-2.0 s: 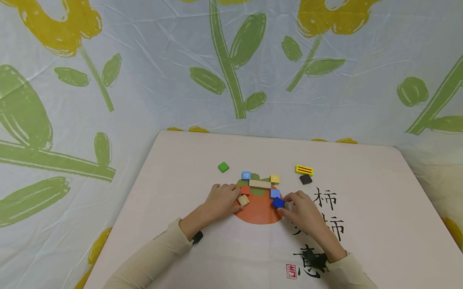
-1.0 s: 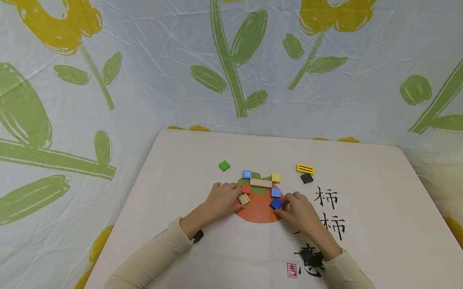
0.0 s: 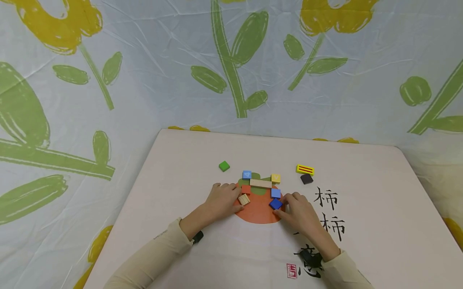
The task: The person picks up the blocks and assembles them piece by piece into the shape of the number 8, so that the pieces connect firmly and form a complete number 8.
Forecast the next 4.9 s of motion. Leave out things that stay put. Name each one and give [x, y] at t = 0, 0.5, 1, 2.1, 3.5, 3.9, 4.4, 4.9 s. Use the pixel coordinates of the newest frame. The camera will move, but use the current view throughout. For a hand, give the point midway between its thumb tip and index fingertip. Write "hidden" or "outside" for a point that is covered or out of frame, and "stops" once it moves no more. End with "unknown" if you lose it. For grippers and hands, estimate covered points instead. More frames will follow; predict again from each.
long yellow patterned block: hidden hidden hidden [215, 198] [256, 205] [260, 205] stops
left hand: [242, 203] [243, 203] [237, 199] [211, 208] [252, 206] [256, 206] stops

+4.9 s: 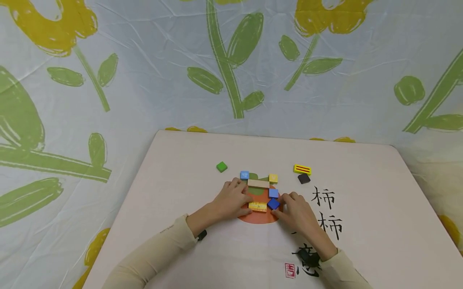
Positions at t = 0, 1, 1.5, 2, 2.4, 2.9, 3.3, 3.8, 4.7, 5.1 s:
black block: [304, 178] [303, 178] [304, 178] [303, 179] [290, 167] [275, 165] [274, 169] stops
right hand: [278, 210] [309, 179] [309, 182] [308, 181] [295, 169] [280, 165] [279, 168] stops

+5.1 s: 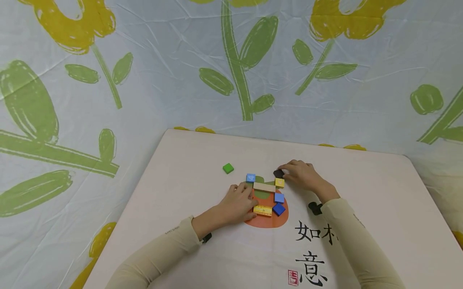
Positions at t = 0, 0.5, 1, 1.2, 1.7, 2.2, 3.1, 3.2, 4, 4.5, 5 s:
green square block: [228, 169] [228, 169] [228, 169] [228, 169] [228, 168] [228, 169] [238, 166] [242, 166] [251, 170] stops
left hand: [258, 212] [258, 211] [250, 195] [244, 186] [231, 170] [228, 170] [238, 167] [241, 167] [250, 170] stops

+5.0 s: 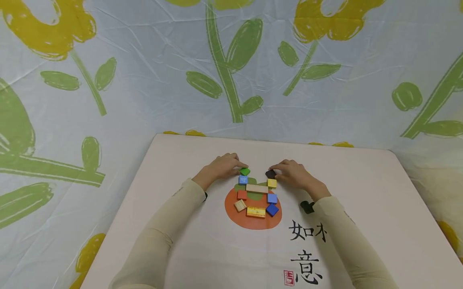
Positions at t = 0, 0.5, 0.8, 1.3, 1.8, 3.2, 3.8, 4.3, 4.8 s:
yellow block with red stripes: hidden [298, 173] [298, 173] [301, 174] [301, 174] [261, 166] [259, 167] stops
right hand: [275, 173] [286, 167] [301, 166] [307, 171] [308, 176] [266, 167] [262, 168] stops

